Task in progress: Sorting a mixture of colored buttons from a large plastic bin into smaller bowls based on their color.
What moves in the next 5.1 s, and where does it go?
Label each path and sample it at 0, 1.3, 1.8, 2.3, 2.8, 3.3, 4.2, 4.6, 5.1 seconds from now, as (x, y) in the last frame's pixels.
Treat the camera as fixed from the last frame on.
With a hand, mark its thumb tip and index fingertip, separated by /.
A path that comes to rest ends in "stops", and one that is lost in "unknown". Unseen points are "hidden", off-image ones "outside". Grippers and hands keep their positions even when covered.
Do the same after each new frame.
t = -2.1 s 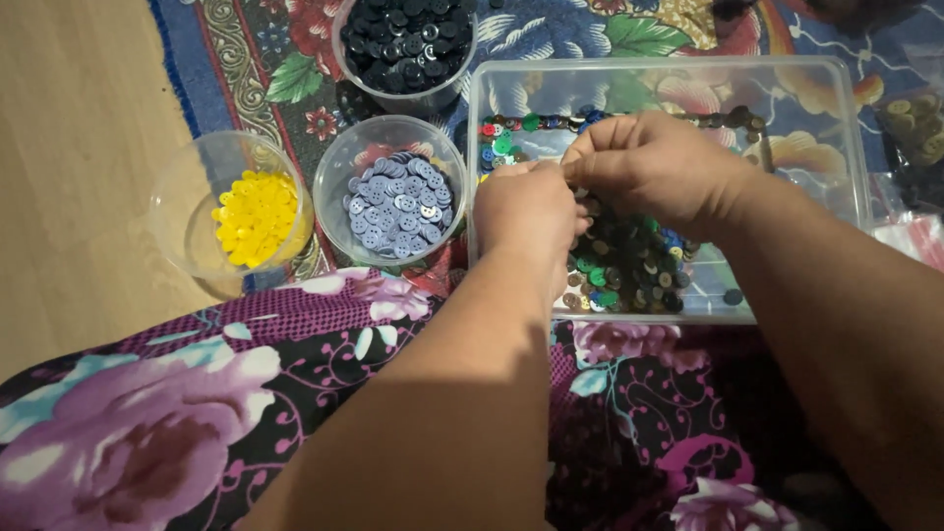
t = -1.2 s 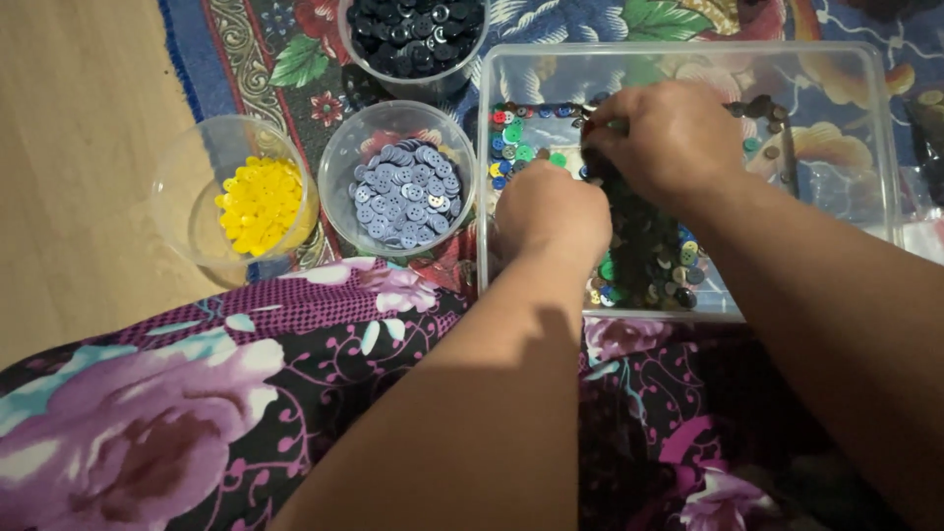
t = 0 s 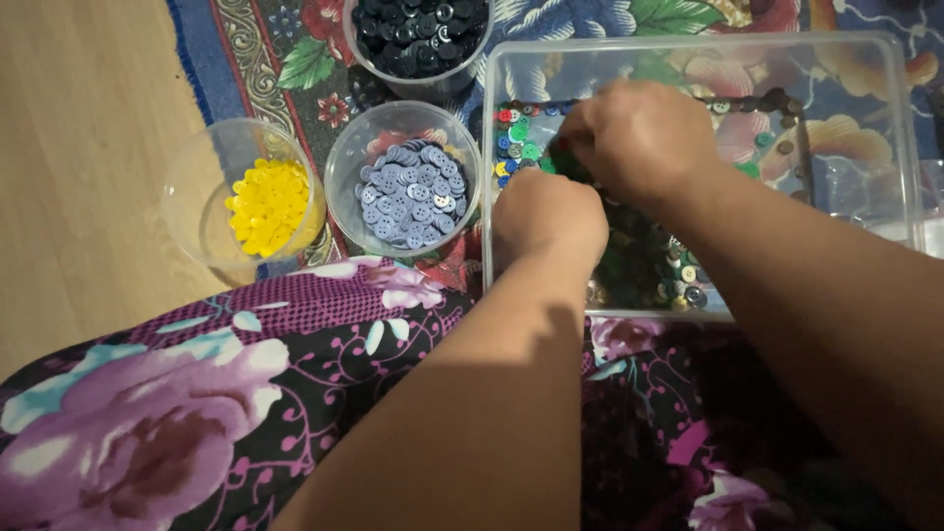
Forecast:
clear bowl of red buttons: hidden hidden outside outside outside outside (919, 98) (921, 137) outside
left hand: (579, 187)/(554, 201) (562, 191)/(548, 203) (635, 170)/(649, 169) (787, 83)/(796, 88) (846, 18)/(847, 36) (859, 19)/(870, 26) (853, 86)/(775, 87) (839, 111)/(808, 119) (842, 122)/(820, 126)
right hand: (584, 143)/(575, 139) (571, 181)/(571, 176) (637, 197)/(645, 197) (810, 110)/(795, 97) (886, 31)/(869, 12) (861, 2)/(857, 10) (872, 183)/(883, 195) (897, 187)/(896, 132) (859, 161)/(880, 119)

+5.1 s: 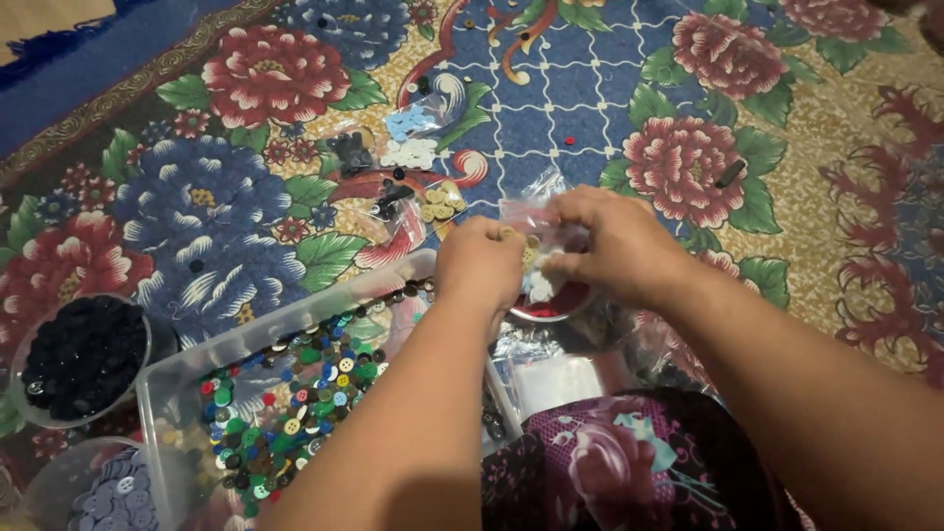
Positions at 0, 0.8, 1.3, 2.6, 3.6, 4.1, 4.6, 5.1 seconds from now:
large clear plastic bin of mixed buttons: (310, 406) (310, 406) (310, 406) (310, 406) (354, 388) (372, 387) (404, 368) (425, 353)
clear bowl of red buttons: (546, 277) (546, 277) (586, 243) (387, 288) (200, 350) (263, 339) (253, 343) (275, 361)
bunch of small plastic bags of buttons: (537, 248) (675, 276) (655, 269) stops
left hand: (523, 248)/(520, 247) (592, 272)/(600, 277) (547, 198)/(570, 198) (336, 316)/(360, 310) (172, 419)/(198, 387) (229, 390)/(244, 364) (222, 404)/(237, 368) (264, 421)/(270, 392)
right hand: (550, 270)/(553, 234) (684, 301)/(680, 275) (619, 257)/(630, 261) (469, 245)/(470, 260) (412, 449)/(434, 442) (397, 458)/(416, 448) (450, 443)/(482, 418) (447, 433)/(456, 419)

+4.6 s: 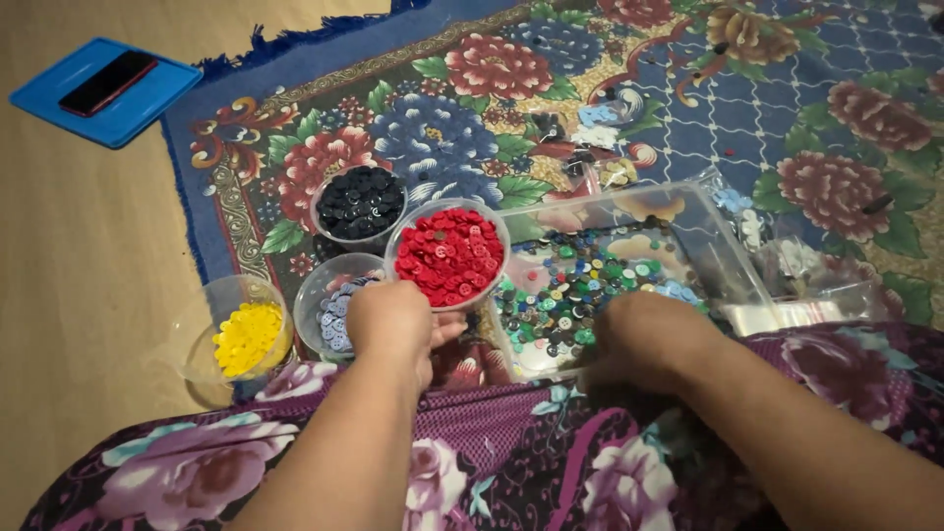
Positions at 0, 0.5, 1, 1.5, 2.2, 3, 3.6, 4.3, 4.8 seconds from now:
large clear plastic bin of mixed buttons: (619, 280) (637, 274) (630, 305) (617, 333) (579, 321) stops
clear bowl of red buttons: (448, 255) (462, 273) (458, 284) (419, 285) stops
small red button: hidden hidden hidden hidden (541, 272) (541, 272) (541, 272) (502, 268) hidden
left hand: (403, 300)/(409, 279) (429, 322)/(427, 305) (467, 309)/(442, 304) (607, 322)/(604, 320) (572, 339)/(571, 340) (558, 306)/(558, 303) (450, 259)/(456, 284) (486, 281)/(496, 290) (417, 263)/(433, 260)
right hand: (586, 377)/(615, 366) (583, 369)/(588, 363) (586, 361)/(575, 370) (587, 379)/(596, 386) (594, 275)/(597, 269) (590, 279)/(598, 285) (573, 277)/(568, 261) (509, 271)/(507, 273) (529, 269)/(519, 244)

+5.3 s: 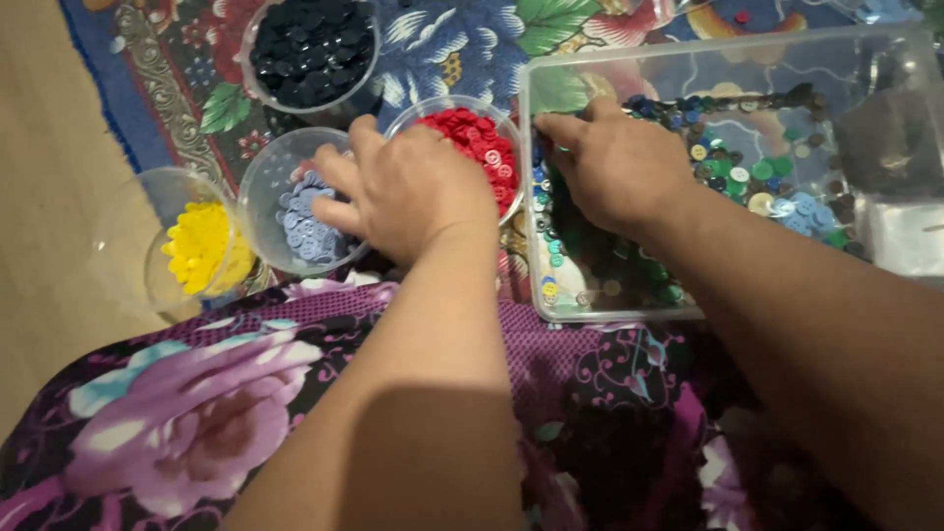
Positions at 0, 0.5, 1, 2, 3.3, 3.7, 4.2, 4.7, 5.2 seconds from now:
left hand: (417, 135)/(425, 159) (590, 167)/(592, 184) (598, 199)/(594, 213) (545, 162)/(550, 182) (479, 134)/(489, 152) (503, 149)/(512, 157) (556, 177)/(546, 171) (477, 172)/(471, 176) (584, 228)/(580, 233)
right hand: (556, 152)/(545, 122) (587, 154)/(568, 115) (569, 131)/(568, 120) (569, 136)/(569, 118) (604, 134)/(606, 117) (578, 165)/(581, 160) (554, 175)/(574, 183) (586, 194)/(589, 199) (655, 245)/(642, 241)

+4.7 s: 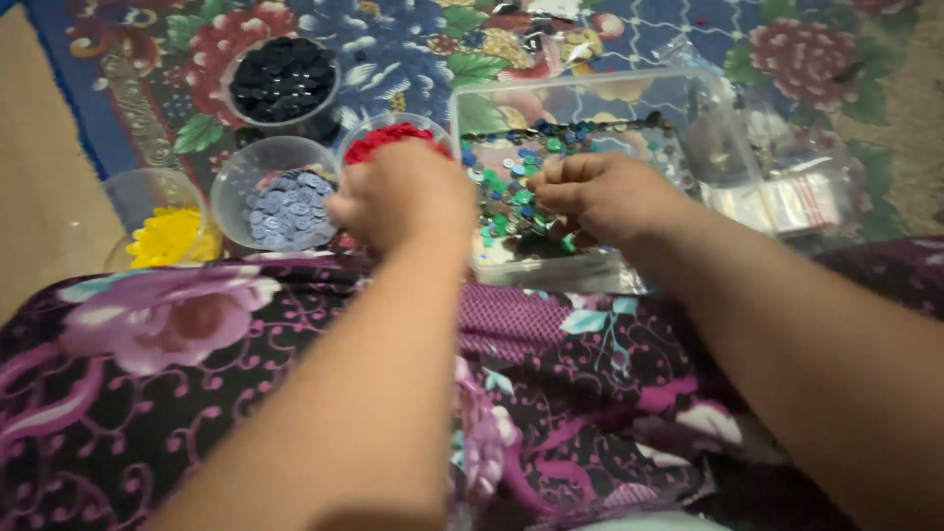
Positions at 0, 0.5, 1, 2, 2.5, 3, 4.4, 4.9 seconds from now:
left hand: (435, 167)/(431, 174) (530, 217)/(529, 225) (600, 287)/(548, 283) (498, 173)/(496, 188) (398, 152)/(385, 170) (501, 191)/(505, 198) (486, 186)/(497, 186) (501, 193)/(504, 205)
right hand: (531, 187)/(535, 193) (596, 237)/(586, 235) (608, 200)/(602, 187) (542, 171)/(535, 177) (518, 219)/(498, 209) (524, 217)/(532, 208) (541, 183)/(546, 189) (535, 204)/(534, 200)

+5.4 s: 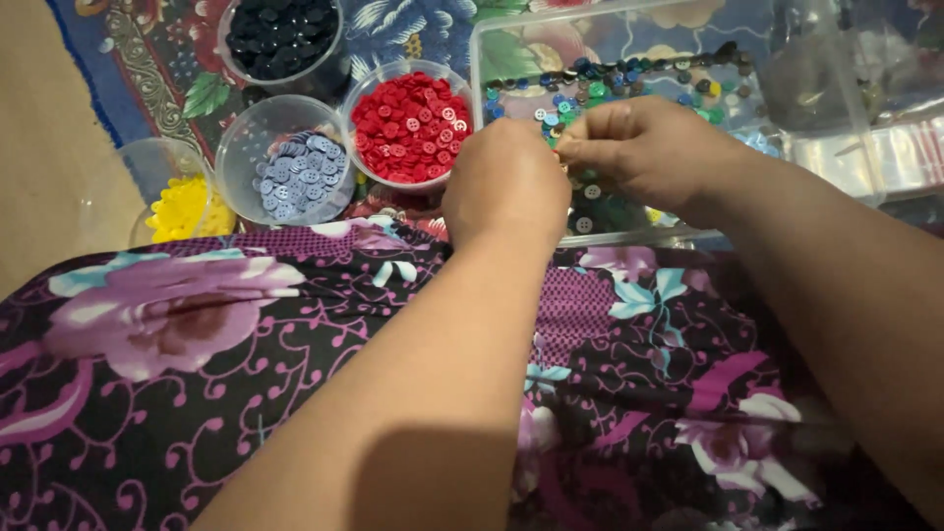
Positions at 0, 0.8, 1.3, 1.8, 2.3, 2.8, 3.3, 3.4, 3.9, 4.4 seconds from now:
small red button: hidden (684, 133) (628, 136) (569, 138) hidden hidden hidden hidden hidden hidden
left hand: (535, 162)/(536, 167) (473, 104)/(482, 113) (536, 119)/(547, 116) (555, 155)/(558, 165) (442, 102)/(433, 140) (532, 140)/(539, 150) (511, 116)/(505, 133) (465, 108)/(459, 130) (462, 117)/(446, 137) (516, 149)/(505, 150)
right hand: (570, 152)/(565, 163) (724, 136)/(733, 121) (693, 122)/(703, 112) (582, 129)/(582, 138) (621, 172)/(604, 152) (611, 189)/(606, 178) (584, 134)/(560, 120) (580, 165)/(544, 145) (572, 179)/(548, 161) (551, 151)/(557, 144)

